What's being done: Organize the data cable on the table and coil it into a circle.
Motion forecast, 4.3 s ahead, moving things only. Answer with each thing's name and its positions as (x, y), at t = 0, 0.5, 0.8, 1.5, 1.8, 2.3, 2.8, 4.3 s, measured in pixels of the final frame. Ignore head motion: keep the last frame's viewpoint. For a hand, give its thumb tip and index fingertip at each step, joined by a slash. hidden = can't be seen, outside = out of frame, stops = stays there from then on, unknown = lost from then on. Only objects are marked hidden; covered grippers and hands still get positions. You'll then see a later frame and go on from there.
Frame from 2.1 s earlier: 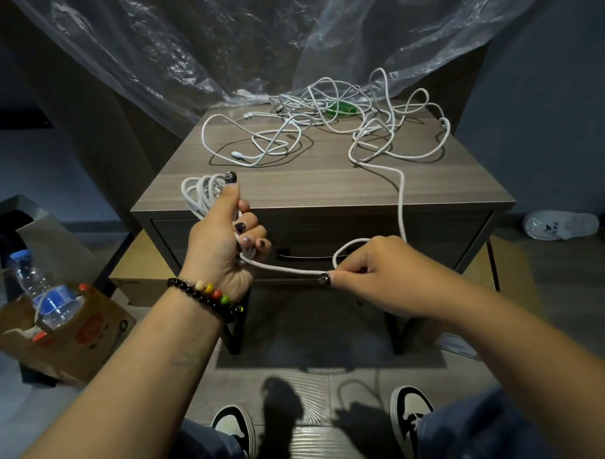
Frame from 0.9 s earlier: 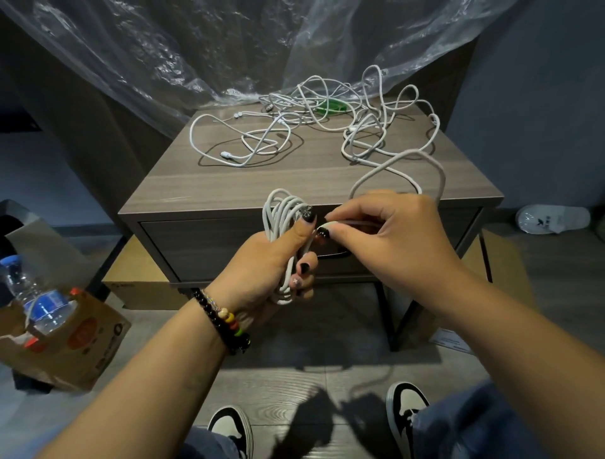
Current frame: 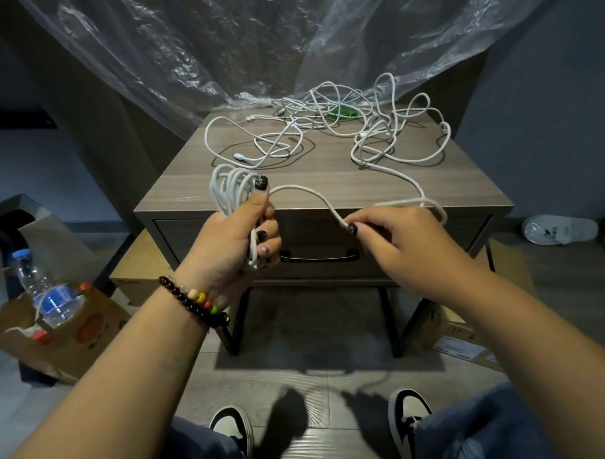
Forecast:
long white data cable: (236, 192) (278, 210) (291, 220) (283, 225) (250, 209) (287, 234) (287, 223) (212, 196)
left hand: (267, 184)/(272, 213) (320, 197)/(302, 237) (330, 221)/(311, 256) (264, 183)/(299, 242) (228, 169)/(264, 225) (278, 187)/(302, 251) (315, 222)/(312, 253) (256, 196)/(244, 202)
right hand: (353, 225)/(339, 225) (367, 201)/(352, 218) (377, 186)/(360, 196) (356, 215)/(334, 197) (351, 220)/(341, 228) (341, 231)/(325, 217) (336, 258)/(316, 237) (321, 296)/(310, 302)

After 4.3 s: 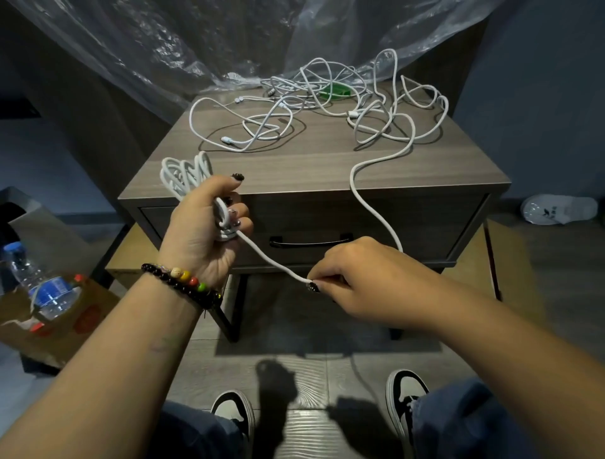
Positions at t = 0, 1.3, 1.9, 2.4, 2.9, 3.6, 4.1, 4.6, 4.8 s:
long white data cable: (194, 180) (285, 216) (291, 222) (298, 218) (223, 184) (270, 212) (266, 225) (258, 205) (252, 204)
left hand: (242, 179)/(228, 185) (309, 220)/(321, 240) (325, 235)/(329, 252) (341, 243)/(329, 248) (264, 200)/(249, 202) (306, 202)/(296, 231) (266, 178)/(290, 223) (293, 211)/(289, 225) (285, 206)/(286, 222)
right hand: (311, 280)/(301, 286) (339, 230)/(334, 232) (333, 222)/(332, 217) (334, 213)/(339, 210) (349, 203)/(341, 215) (341, 217)/(317, 198) (325, 242)/(297, 232) (316, 267)/(291, 255) (312, 270)/(295, 259)

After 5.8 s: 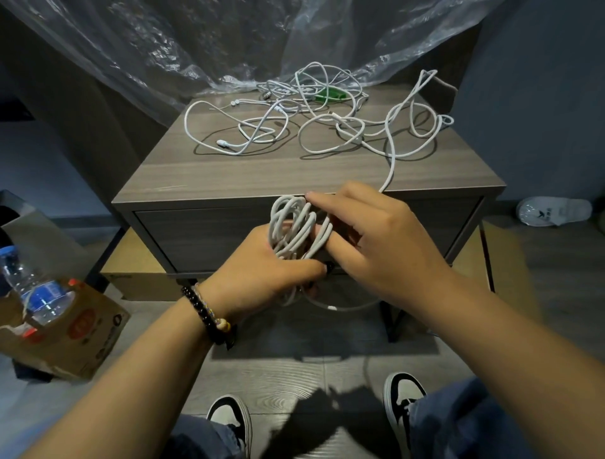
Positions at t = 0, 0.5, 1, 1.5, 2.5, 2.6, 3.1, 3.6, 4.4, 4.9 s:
long white data cable: (297, 230) (293, 233) (302, 232) (310, 237) (165, 181) (150, 184) (236, 191) (292, 240) (281, 227) (275, 222)
left hand: (327, 269)/(327, 253) (316, 276)/(321, 259) (327, 277)/(328, 263) (326, 275)/(326, 269) (195, 166)/(201, 191) (179, 164)/(186, 191) (271, 200)/(256, 221) (333, 289)/(325, 276) (317, 239)/(311, 256) (308, 227)/(317, 233)
right hand: (322, 220)/(308, 190) (309, 234)/(293, 203) (314, 229)/(298, 198) (316, 230)/(298, 217) (282, 286)/(288, 289) (286, 298)/(283, 293) (327, 234)/(312, 227) (333, 221)/(323, 212) (341, 194)/(339, 193) (341, 192)/(340, 190)

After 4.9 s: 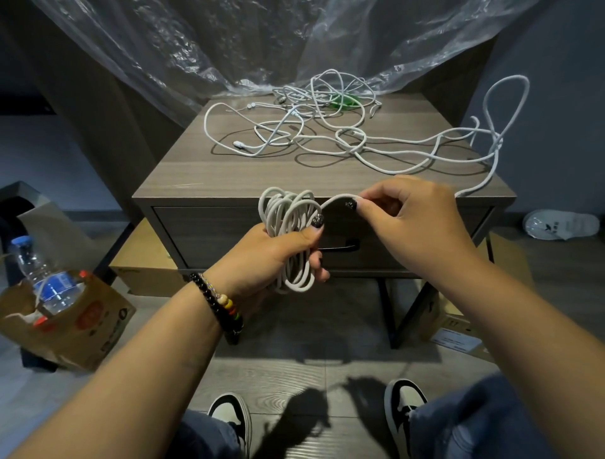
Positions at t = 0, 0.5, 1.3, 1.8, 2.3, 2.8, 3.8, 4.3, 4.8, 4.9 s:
long white data cable: (291, 222) (294, 208) (271, 171) (246, 155) (230, 159) (273, 198) (259, 192) (244, 185) (218, 174) (216, 176)
left hand: (324, 229)/(331, 235) (330, 218)/(326, 231) (297, 163)/(294, 181) (290, 159)/(283, 180) (266, 161)/(272, 174) (325, 213)/(303, 223) (290, 179)/(288, 215) (286, 186)/(279, 198) (252, 163)/(260, 175) (260, 174)/(256, 173)
right hand: (356, 196)/(355, 194) (483, 147)/(532, 127) (347, 83)/(331, 84) (337, 97)/(326, 78) (343, 199)/(340, 210) (375, 175)/(365, 181) (340, 230)/(310, 210) (313, 246)/(299, 239) (295, 270)/(268, 252) (297, 274)/(268, 255)

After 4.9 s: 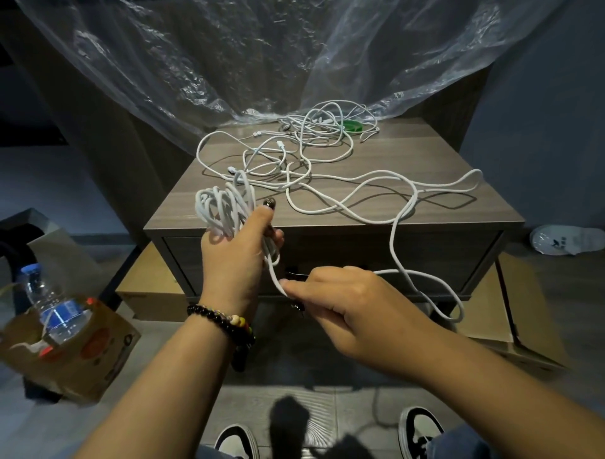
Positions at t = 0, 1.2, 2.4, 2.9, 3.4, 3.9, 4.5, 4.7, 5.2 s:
long white data cable: (228, 210) (243, 213) (268, 218) (296, 253) (221, 225) (237, 208) (222, 205) (207, 212) (186, 205)
left hand: (271, 206)/(266, 206) (263, 198)/(280, 213) (300, 221)/(321, 235) (330, 278)/(330, 284) (257, 218)/(255, 227) (280, 226)/(275, 234) (269, 205)/(263, 214) (246, 204)/(244, 215) (228, 196)/(227, 208)
right hand: (309, 307)/(280, 287) (338, 270)/(326, 267) (366, 229)/(361, 232) (352, 237)/(348, 243) (357, 225)/(352, 217) (328, 256)/(334, 205) (339, 213)/(332, 234) (349, 226)/(344, 230) (383, 200)/(387, 205)

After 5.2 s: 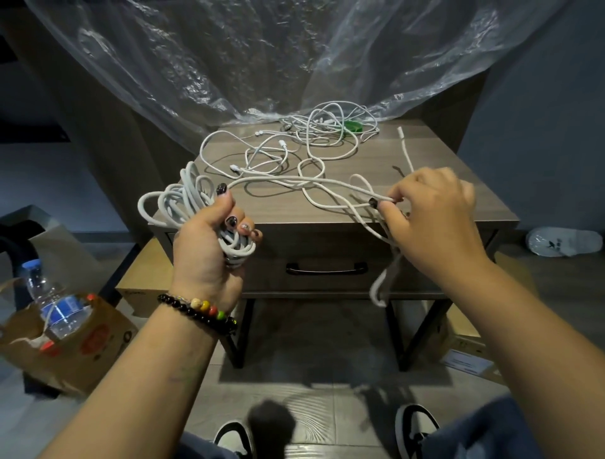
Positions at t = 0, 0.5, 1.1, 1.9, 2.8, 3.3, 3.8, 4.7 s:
long white data cable: (192, 201) (252, 211) (279, 212) (251, 200) (224, 199) (225, 199) (238, 194) (257, 203)
left hand: (233, 192)/(233, 204) (293, 216)/(299, 211) (325, 238)/(316, 238) (304, 227)/(293, 209) (273, 199)/(264, 192) (265, 190)/(270, 187) (275, 185)/(268, 196) (293, 198)/(293, 208)
right hand: (383, 198)/(387, 203) (349, 218)/(348, 230) (322, 257)/(326, 261) (325, 254)/(321, 257) (385, 170)/(387, 155) (371, 116)/(359, 119) (435, 112)/(421, 110) (373, 209)/(360, 205)

